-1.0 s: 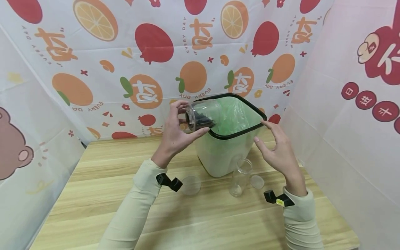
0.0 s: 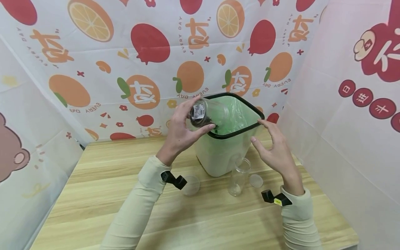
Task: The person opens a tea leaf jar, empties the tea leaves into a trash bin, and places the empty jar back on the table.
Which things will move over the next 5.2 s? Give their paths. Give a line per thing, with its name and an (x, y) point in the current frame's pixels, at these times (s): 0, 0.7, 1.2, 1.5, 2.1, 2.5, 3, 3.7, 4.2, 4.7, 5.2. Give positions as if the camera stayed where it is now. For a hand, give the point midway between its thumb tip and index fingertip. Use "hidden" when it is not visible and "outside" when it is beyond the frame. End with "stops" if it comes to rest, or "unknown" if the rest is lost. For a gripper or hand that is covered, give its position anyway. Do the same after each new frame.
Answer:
clear plastic jar with white label: (208, 114) (210, 113) (211, 113) (211, 114) (211, 114) (212, 115) (212, 115) (213, 116) (218, 114) stops
right hand: (244, 130) (236, 128) (228, 126) (221, 124) (207, 119) (206, 118) (205, 118) (206, 119) (209, 117) stops

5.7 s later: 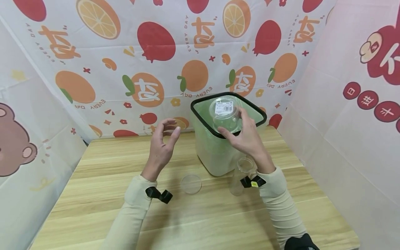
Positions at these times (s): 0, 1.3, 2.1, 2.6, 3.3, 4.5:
clear plastic jar with white label: (225, 115) (218, 111) (209, 113) (208, 113) (198, 113) (173, 130)
left hand: (166, 125) (187, 103) (194, 101) (194, 103) (181, 108) (158, 132)
right hand: (215, 118) (211, 110) (202, 113) (200, 113) (201, 109) (202, 112)

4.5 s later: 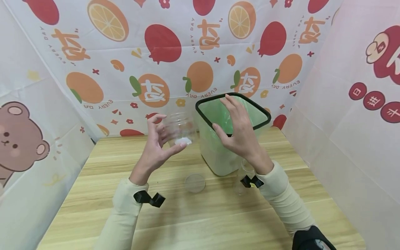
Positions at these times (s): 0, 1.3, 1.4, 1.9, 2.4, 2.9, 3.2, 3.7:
clear plastic jar with white label: (179, 130) (165, 160) (164, 160) (164, 166) (168, 173) (169, 176) stops
left hand: (165, 131) (151, 160) (151, 161) (154, 167) (156, 172) (158, 177) stops
right hand: (207, 112) (208, 143) (208, 145) (209, 152) (208, 158) (208, 160) (209, 159) (211, 157)

